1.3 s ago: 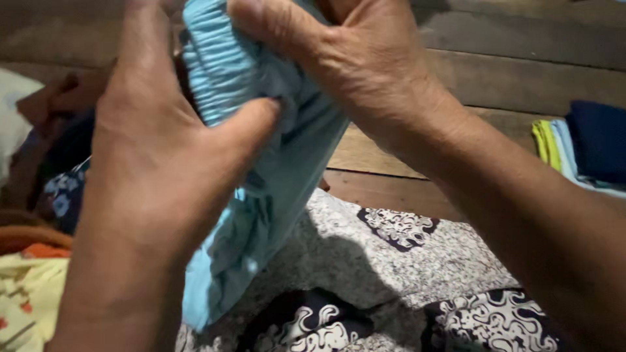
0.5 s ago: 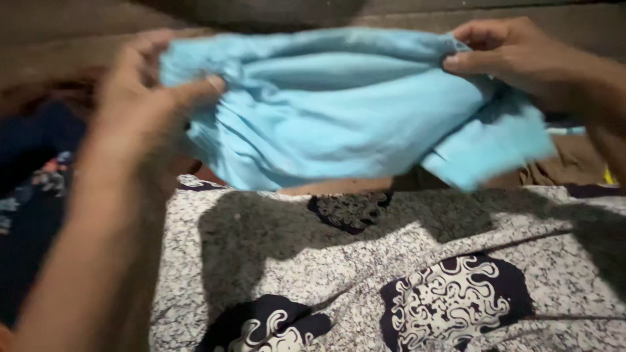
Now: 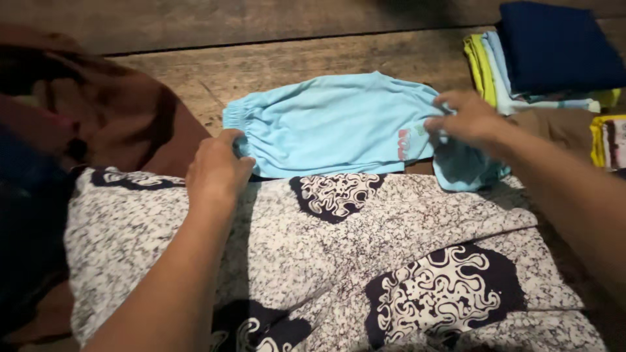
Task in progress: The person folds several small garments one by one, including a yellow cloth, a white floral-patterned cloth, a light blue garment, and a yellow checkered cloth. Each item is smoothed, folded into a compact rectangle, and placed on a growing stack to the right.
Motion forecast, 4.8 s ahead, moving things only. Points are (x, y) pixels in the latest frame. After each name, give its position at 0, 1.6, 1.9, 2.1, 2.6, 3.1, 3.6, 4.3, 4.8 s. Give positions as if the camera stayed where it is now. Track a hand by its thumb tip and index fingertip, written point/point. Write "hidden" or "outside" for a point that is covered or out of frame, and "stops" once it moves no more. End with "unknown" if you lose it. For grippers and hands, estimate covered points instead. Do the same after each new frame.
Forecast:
light blue baby pants: (347, 125) (384, 121) (382, 115) (376, 117) (369, 118) (356, 123) (358, 123) (330, 122) (316, 125)
left hand: (251, 160)/(239, 132) (274, 165)/(282, 152) (277, 169)/(288, 140) (284, 179)/(283, 141) (265, 177)/(271, 140) (233, 138)/(232, 136) (214, 154)/(217, 142) (254, 133)/(259, 130) (209, 110)/(248, 125)
right hand: (429, 124)/(439, 103) (524, 57)/(530, 46) (336, 121)/(331, 85) (332, 152)/(328, 123) (339, 146)/(333, 120) (497, 100)/(509, 80) (493, 106)/(510, 107) (352, 81)/(369, 67) (273, 164)/(270, 124)

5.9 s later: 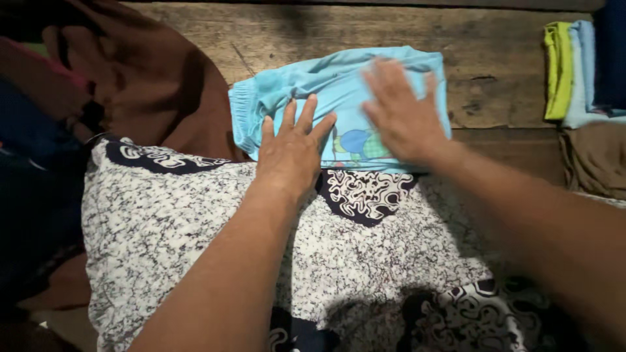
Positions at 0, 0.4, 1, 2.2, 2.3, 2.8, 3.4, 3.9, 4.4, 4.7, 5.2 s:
light blue baby pants: (340, 106) (343, 105) (346, 105) (401, 132) (405, 121) (406, 115) (399, 130) (372, 135) (376, 148) (417, 118) (412, 119)
left hand: (308, 150)/(333, 113) (308, 149)/(331, 113) (270, 117)/(240, 85) (374, 52)/(369, 49) (356, 77)/(354, 71) (372, 151)/(367, 127) (348, 131)/(357, 113) (335, 161)/(348, 134) (336, 151)/(343, 133) (318, 139)/(322, 120) (357, 186)/(372, 147)
right hand: (366, 112)/(363, 75) (388, 104)/(393, 72) (407, 92)/(410, 49) (400, 94)/(396, 55) (420, 109)/(432, 58) (435, 111)/(468, 61) (420, 132)/(428, 126) (387, 127)/(388, 95) (374, 130)/(364, 78) (428, 106)/(431, 114) (397, 141)/(397, 115)

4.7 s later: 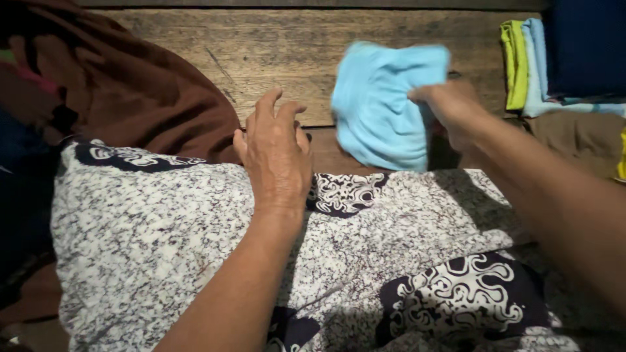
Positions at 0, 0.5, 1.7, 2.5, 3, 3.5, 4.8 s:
light blue baby pants: (386, 106) (381, 105) outside outside outside outside hidden
left hand: (295, 129)/(298, 110) (335, 175)/(348, 138) (490, 61)/(497, 63) outside outside (524, 110)/(515, 77) outside
right hand: (399, 97)/(402, 105) (370, 128)/(370, 105) (623, 104)/(594, 61) outside outside outside outside

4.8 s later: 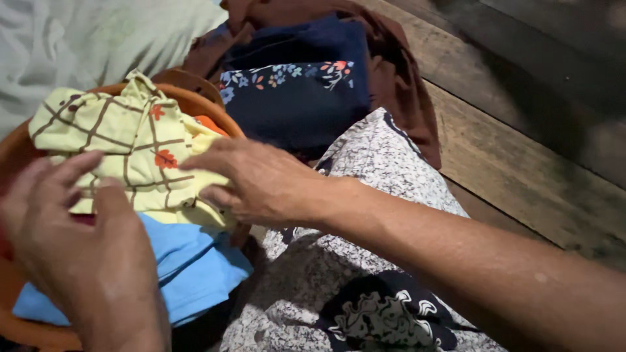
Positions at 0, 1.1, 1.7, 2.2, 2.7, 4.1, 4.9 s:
blue bunny-print T-shirt: (181, 269) (181, 269) (200, 203) (436, 119) (568, 165) (541, 194) outside
left hand: (113, 180)/(102, 154) (158, 168)/(152, 164) (212, 147)/(210, 131) (316, 73)/(330, 38) (332, 34)/(339, 45) (505, 120)/(515, 136) (576, 150)/(594, 142)
right hand: (207, 198)/(186, 170) (209, 212)/(199, 190) (231, 141)/(225, 135) unknown

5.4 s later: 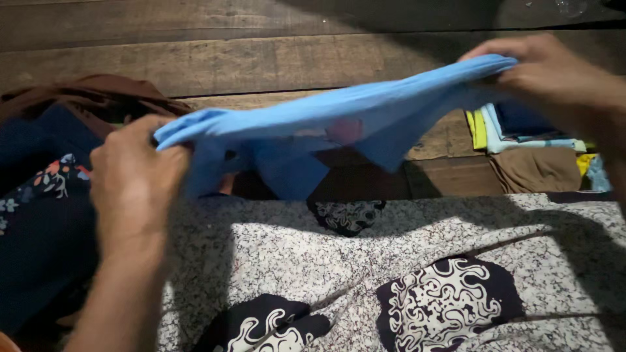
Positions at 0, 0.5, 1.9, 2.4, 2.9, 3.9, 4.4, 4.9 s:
blue bunny-print T-shirt: (328, 127) (349, 111) (342, 131) (340, 135) (341, 131) (339, 136) stops
left hand: (173, 146)/(176, 126) (206, 40)/outside (264, 165)/(266, 141) (283, 190)/(277, 158) (283, 188)/(277, 155) (333, 212)/(336, 212) (339, 194)/(343, 180) (262, 163)/(266, 153)
right hand: (480, 84)/(458, 82) (485, 7)/outside (436, 143)/(447, 117) (379, 152)/(379, 127) (310, 172)/(301, 152) (389, 202)/(386, 181) (387, 182)/(383, 170) (435, 174)/(414, 164)

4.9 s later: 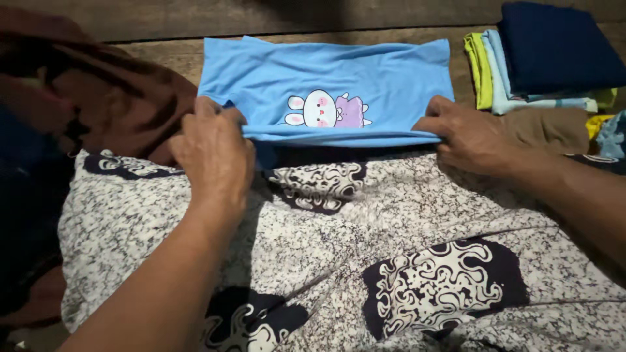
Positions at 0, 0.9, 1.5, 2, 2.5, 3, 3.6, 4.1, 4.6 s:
blue bunny-print T-shirt: (328, 103) (331, 101) (336, 106) (345, 105) (340, 104) (342, 105) (337, 98) (348, 117) (346, 111)
left hand: (237, 134)/(241, 122) (236, 130)/(197, 85) (227, 159)/(238, 126) (225, 143)/(242, 89) (216, 142)/(209, 93) (219, 139)/(226, 128) (235, 152)/(246, 135) (235, 100)/(233, 86) (239, 62)/(213, 67)
right hand: (442, 146)/(418, 134) (449, 120)/(458, 123) (460, 118)/(467, 132) (477, 124)/(478, 121) (476, 111)/(480, 87) (348, 136)/(342, 127) (304, 151)/(293, 124) (404, 71)/(396, 46) (411, 57)/(401, 31)

